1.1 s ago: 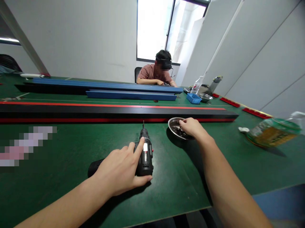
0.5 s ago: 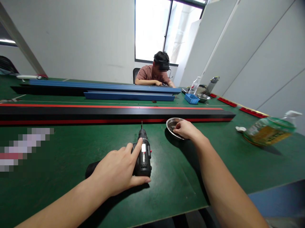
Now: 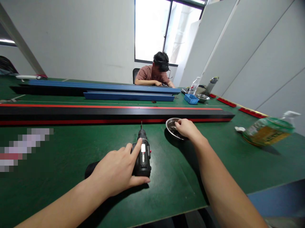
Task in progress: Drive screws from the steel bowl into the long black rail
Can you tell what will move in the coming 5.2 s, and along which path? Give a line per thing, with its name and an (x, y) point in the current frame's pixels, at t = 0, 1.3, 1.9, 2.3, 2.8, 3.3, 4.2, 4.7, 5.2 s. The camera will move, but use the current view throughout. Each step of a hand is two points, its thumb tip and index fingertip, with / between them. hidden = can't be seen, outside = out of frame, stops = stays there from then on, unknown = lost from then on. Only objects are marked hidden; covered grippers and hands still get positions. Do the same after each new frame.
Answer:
left hand: (148, 177)/(144, 140) (148, 183)/(145, 142) (148, 183)/(144, 142) (148, 183)/(144, 142) (148, 183)/(144, 142) (148, 183)/(144, 142) (148, 182)/(144, 142) (149, 173)/(143, 140) (149, 172)/(144, 137)
right hand: (176, 124)/(176, 127) (144, 122)/(142, 124) (145, 121)/(142, 124) (145, 120)/(141, 122) (145, 120)/(141, 122) (145, 121)/(141, 123) (144, 120)/(141, 122) (146, 119)/(143, 120) (145, 120)/(143, 121)

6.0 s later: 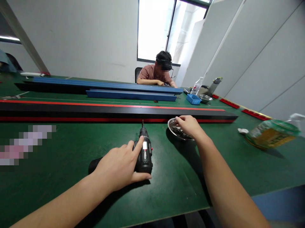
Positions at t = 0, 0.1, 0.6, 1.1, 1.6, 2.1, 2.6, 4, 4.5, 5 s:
black cordless drill: (143, 155) (144, 155) (143, 156) (143, 156) (143, 156) (143, 156) (143, 156) (144, 162) stops
left hand: (150, 173)/(145, 138) (150, 173)/(145, 138) (150, 174)/(145, 138) (149, 174)/(145, 138) (150, 174)/(144, 138) (149, 174)/(144, 138) (149, 174)/(145, 138) (149, 185)/(149, 143) stops
right hand: (177, 119)/(175, 124) (176, 119)/(175, 124) (177, 124)/(176, 127) (174, 124)/(175, 133) (175, 122)/(175, 129) (174, 118)/(173, 123) (165, 113)/(163, 114) (150, 117)/(150, 119) stops

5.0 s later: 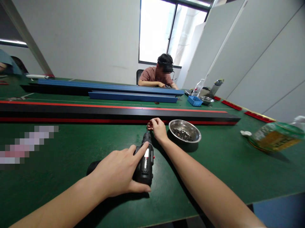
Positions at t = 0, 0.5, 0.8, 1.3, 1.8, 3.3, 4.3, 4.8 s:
black cordless drill: (144, 164) (145, 164) (145, 164) (145, 164) (145, 164) (144, 164) (144, 155) (144, 155)
left hand: (148, 189)/(149, 143) (148, 188)/(149, 143) (149, 189)/(149, 143) (148, 189)/(149, 143) (150, 188)/(150, 144) (149, 188)/(149, 144) (150, 174)/(147, 137) (150, 175)/(147, 137)

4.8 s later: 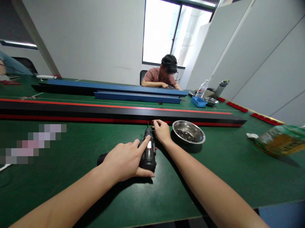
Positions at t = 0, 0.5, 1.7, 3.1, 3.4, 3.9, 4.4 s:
small dark screw: hidden hidden hidden hidden hidden (155, 119) (148, 122)
left hand: (154, 174)/(150, 137) (152, 175)/(150, 139) (151, 175)/(150, 139) (151, 175)/(150, 139) (151, 175)/(150, 139) (149, 178)/(150, 140) (151, 181)/(151, 141)
right hand: (154, 121)/(151, 122) (174, 114)/(173, 121) (178, 127)/(177, 134) (181, 129)/(180, 124) (182, 129)/(181, 123) (155, 120)/(156, 113) (149, 121)/(151, 119)

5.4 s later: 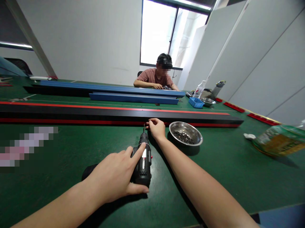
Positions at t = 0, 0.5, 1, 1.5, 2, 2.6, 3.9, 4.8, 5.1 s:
black cordless drill: (142, 165) (142, 165) (142, 165) (143, 164) (143, 164) (143, 164) (144, 158) (144, 162) (143, 162)
left hand: (146, 188)/(146, 145) (146, 188)/(146, 145) (146, 188)/(146, 145) (147, 187)/(146, 144) (146, 188)/(146, 144) (146, 189)/(146, 145) (149, 178)/(146, 140) (149, 182)/(147, 143) (149, 182)/(146, 142)
right hand: (149, 122)/(147, 121) (147, 122)/(145, 122) (146, 119)/(142, 124) (145, 121)/(143, 124) (148, 118)/(143, 124) (147, 119)/(142, 123) (148, 121)/(145, 123) (176, 120)/(176, 126) (175, 129)/(176, 135)

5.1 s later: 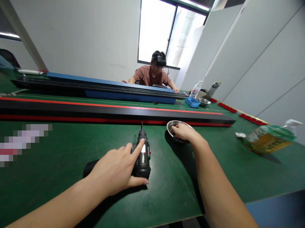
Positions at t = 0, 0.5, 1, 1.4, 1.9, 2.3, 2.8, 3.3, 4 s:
small dark screw: hidden hidden hidden hidden (174, 124) (162, 117) (143, 124) stops
left hand: (147, 178)/(145, 140) (147, 179)/(145, 141) (147, 179)/(145, 141) (147, 179)/(145, 141) (147, 183)/(145, 142) stops
right hand: (173, 128)/(173, 134) (169, 129)/(171, 134) (173, 131)/(171, 125) (176, 129)/(175, 123) (176, 126)/(174, 124) (162, 116)/(162, 114) (145, 121)/(144, 120) (143, 121)/(142, 121) (145, 119)/(141, 122)

